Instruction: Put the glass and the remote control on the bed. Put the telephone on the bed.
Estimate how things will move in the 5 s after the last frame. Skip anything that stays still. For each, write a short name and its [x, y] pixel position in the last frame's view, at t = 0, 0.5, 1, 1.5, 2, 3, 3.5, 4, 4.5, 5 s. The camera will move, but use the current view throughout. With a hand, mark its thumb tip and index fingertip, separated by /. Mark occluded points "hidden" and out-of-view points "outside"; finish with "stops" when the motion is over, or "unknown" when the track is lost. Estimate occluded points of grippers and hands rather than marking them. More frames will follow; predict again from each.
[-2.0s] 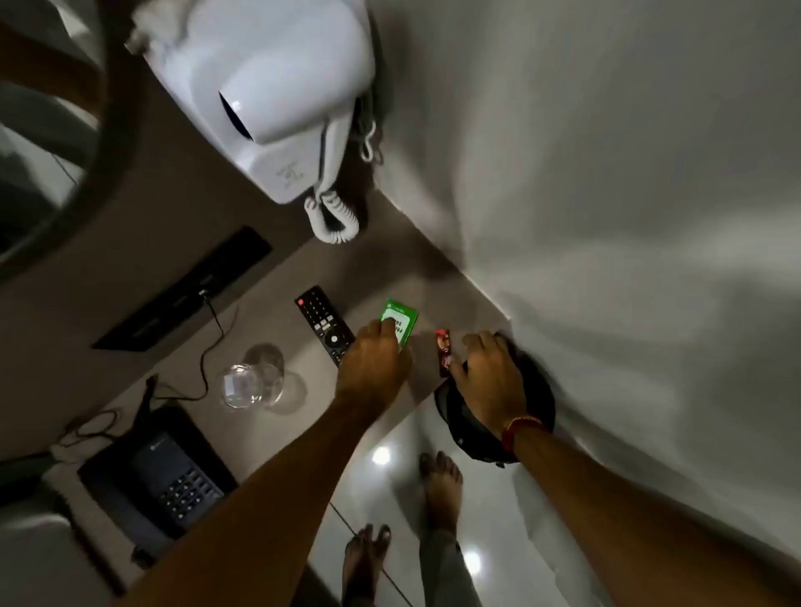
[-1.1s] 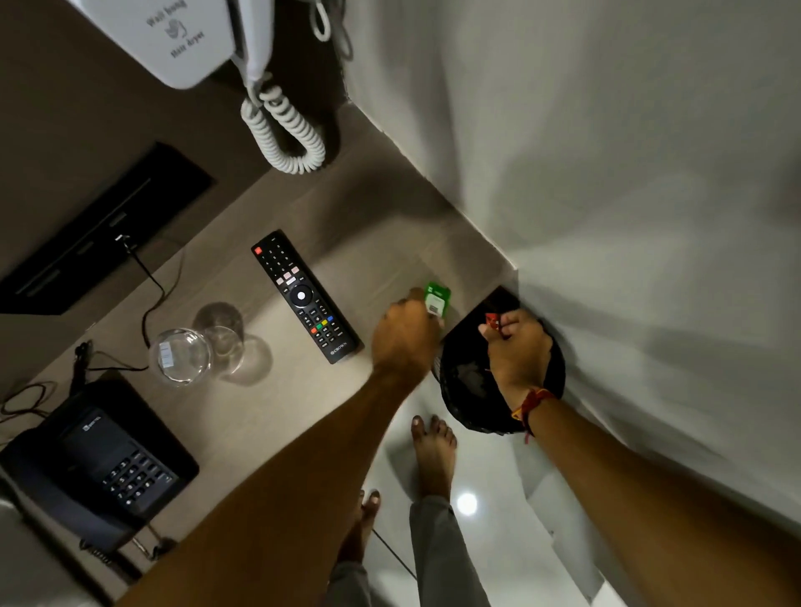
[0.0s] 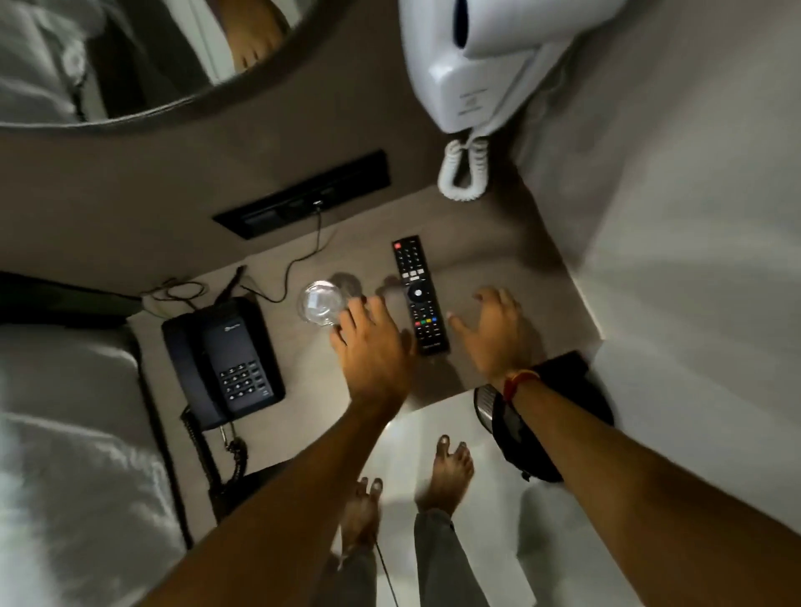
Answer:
clear drinking glass: [323, 303] [333, 302] [184, 374] outside hidden hidden outside stops
black remote control: [419, 295] [416, 295] [298, 353] outside outside outside stops
black corded telephone: [223, 360] [223, 360] [223, 360] [223, 360] [223, 360] [234, 353] [164, 369] outside outside outside
left hand: [411, 331]/[377, 302] [348, 321]/[313, 284] [189, 406]/[132, 361] outside outside [196, 363]/[190, 382] [83, 394]/[92, 402] outside outside outside/[161, 518]
right hand: [451, 315]/[475, 297] [406, 322]/[429, 294] [283, 392]/[310, 357] outside outside [213, 368]/[227, 356] [103, 406]/[124, 375] outside outside [304, 606]/[353, 532]

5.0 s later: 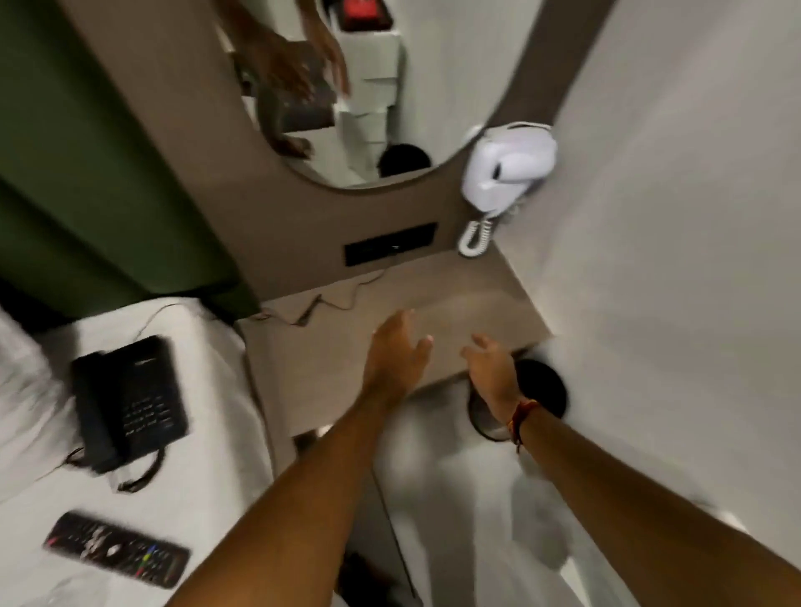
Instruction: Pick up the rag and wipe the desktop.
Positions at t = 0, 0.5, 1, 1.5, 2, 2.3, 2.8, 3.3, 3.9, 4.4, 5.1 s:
red folded rag: hidden outside outside [611, 424] [332, 389] [325, 382] [312, 346] [346, 349] [363, 323] [388, 288] [435, 272]
left hand: [426, 341]/[407, 317] [758, 594]/[749, 569] outside [591, 437]/[581, 409] [322, 386]/[320, 385] [315, 399]/[310, 387] [321, 402]/[298, 388] [324, 381]/[298, 371] [345, 370]/[317, 362] [367, 363]/[342, 349] [404, 335]/[383, 320]
right hand: [465, 349]/[473, 338] outside outside [612, 418]/[620, 413] [343, 385]/[332, 356] [327, 390]/[325, 360] [307, 367]/[293, 344] [347, 373]/[331, 353] [364, 350]/[351, 330] [385, 309]/[374, 288] [426, 289]/[421, 270]

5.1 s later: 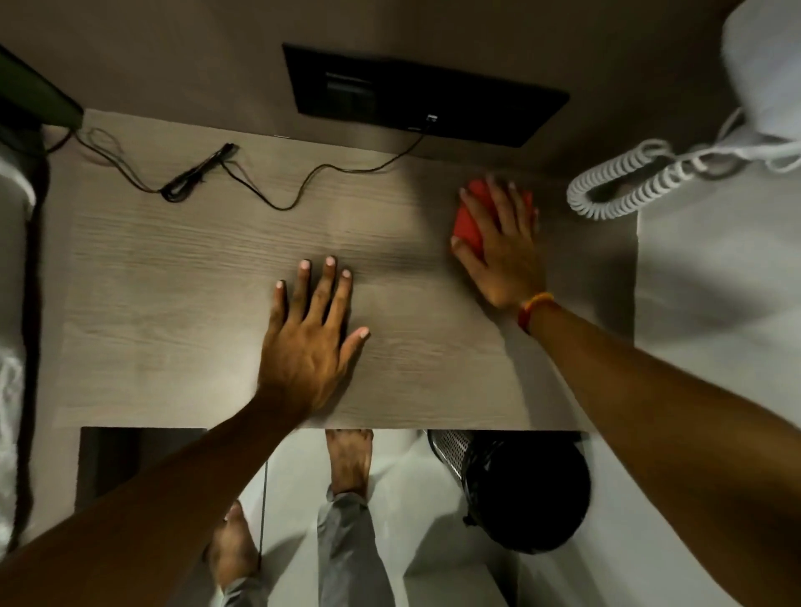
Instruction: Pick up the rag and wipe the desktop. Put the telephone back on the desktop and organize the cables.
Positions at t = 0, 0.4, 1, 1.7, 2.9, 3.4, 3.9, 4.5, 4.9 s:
black corded telephone: outside outside outside outside outside [68, 253] [180, 264] [171, 247] [158, 255]
red folded rag: [491, 217] [483, 329] [487, 339] [379, 367] stops
left hand: [362, 326]/[338, 272] [370, 325]/[337, 273] [344, 345]/[328, 295] [13, 376]/outside unknown
right hand: [455, 244]/[466, 197] [467, 369]/[463, 319] [426, 368]/[447, 320] [130, 370]/[146, 287] outside outside/[112, 188] [162, 273]/[234, 219] [180, 279]/[240, 217] [167, 357]/[226, 337]

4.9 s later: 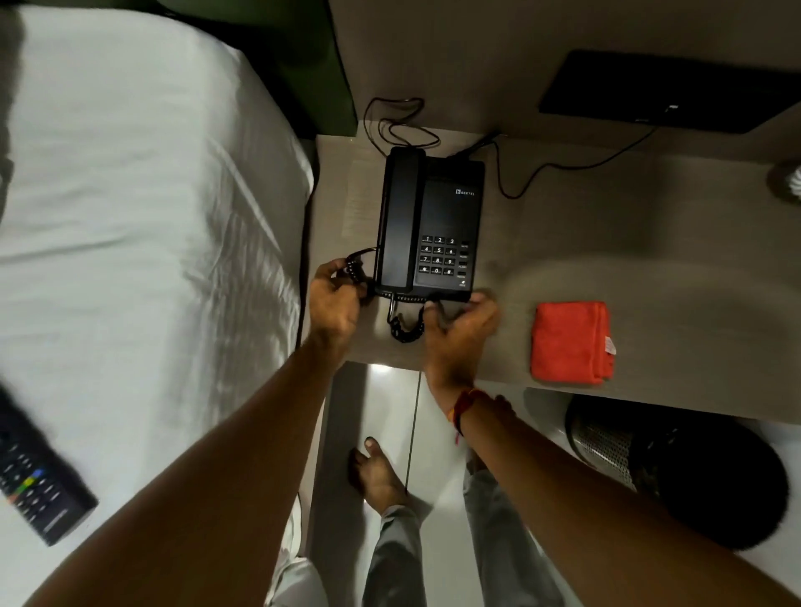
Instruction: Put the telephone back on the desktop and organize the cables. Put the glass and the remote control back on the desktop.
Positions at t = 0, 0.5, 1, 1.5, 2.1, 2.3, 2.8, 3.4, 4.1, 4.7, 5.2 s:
clear drinking glass: outside outside outside outside outside outside outside outside outside outside [19, 420]
black remote control: [28, 476] [28, 476] [28, 476] [28, 476] [28, 476] [28, 476] [28, 476] [28, 476] [28, 476] [28, 476] outside
red folded rag: [572, 342] [572, 342] [572, 342] [572, 342] [576, 311] [540, 209] [416, 205] [456, 168] [487, 333] stops
left hand: [358, 291]/[353, 266] [360, 281]/[364, 272] [410, 233]/[372, 221] [422, 272]/[380, 252] [433, 320]/[408, 262] [423, 310]/[393, 253] [396, 309]/[374, 271] [404, 310]/[375, 266] [411, 325]/[374, 276] [157, 325]/[88, 260] outside
right hand: [425, 305]/[464, 295] [409, 322]/[410, 317] [503, 297]/[498, 305] [465, 280]/[477, 264] [574, 305]/[586, 296] [570, 207]/[556, 206] [414, 251]/[396, 207] [463, 193]/[469, 151] [508, 391]/[477, 350] [241, 338]/[226, 282] outside

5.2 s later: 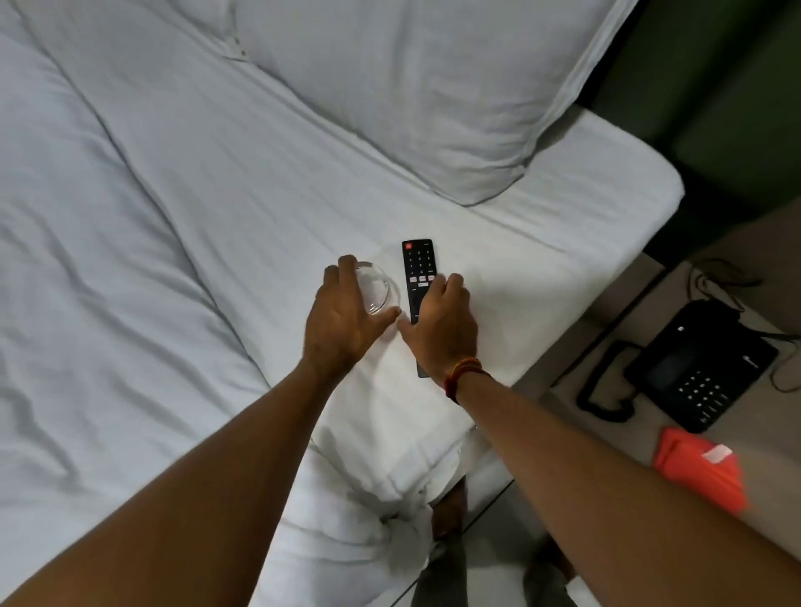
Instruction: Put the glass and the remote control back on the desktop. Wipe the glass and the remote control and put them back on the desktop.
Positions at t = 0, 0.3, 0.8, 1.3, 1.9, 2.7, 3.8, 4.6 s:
clear drinking glass: [372, 288] [404, 258] outside outside outside outside outside hidden
black remote control: [422, 298] [469, 285] outside outside outside outside stops
red folded rag: [701, 467] [701, 467] [701, 467] [701, 467] [701, 467] [717, 473] outside outside
left hand: [402, 311]/[361, 273] [436, 276]/[394, 240] outside/[785, 310] outside outside outside outside outside
right hand: [398, 316]/[434, 290] [456, 295]/[480, 282] outside outside outside [727, 481]/[734, 470] outside outside

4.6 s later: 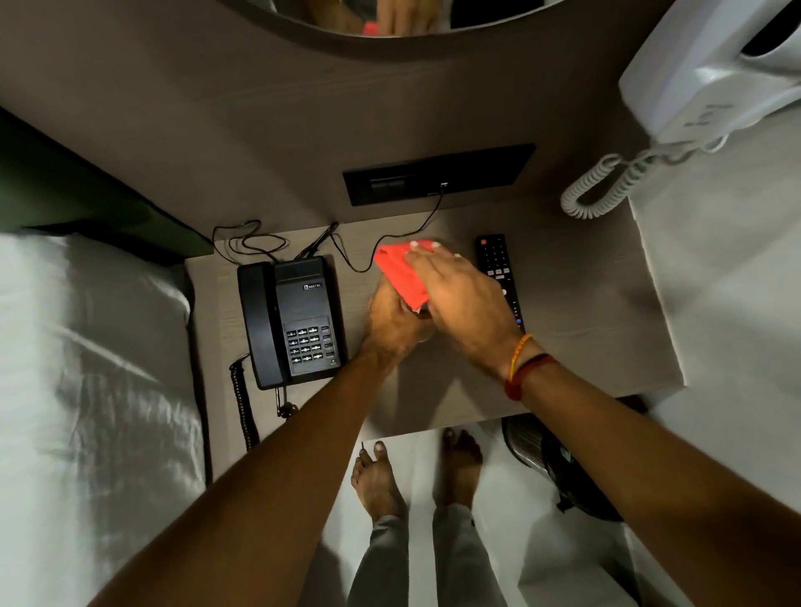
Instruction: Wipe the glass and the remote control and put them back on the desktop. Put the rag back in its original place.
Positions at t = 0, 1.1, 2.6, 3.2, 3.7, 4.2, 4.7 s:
black remote control: [501, 278] [501, 278] [541, 280] [521, 263] [505, 276] [493, 302] [512, 321]
red folded rag: [408, 269] [558, 317] [522, 241] [563, 240] [518, 326] [587, 333] [659, 422]
left hand: [444, 314]/[421, 276] [417, 297]/[391, 265] [511, 269]/[538, 274] [492, 268]/[523, 274] [484, 279]/[512, 294] [481, 308]/[483, 306] [504, 341]/[493, 337]
right hand: [432, 297]/[415, 252] [564, 313]/[564, 292] [552, 272]/[532, 236] [571, 260]/[572, 230] [548, 352]/[526, 314] [590, 322]/[594, 313] [673, 432]/[684, 407]

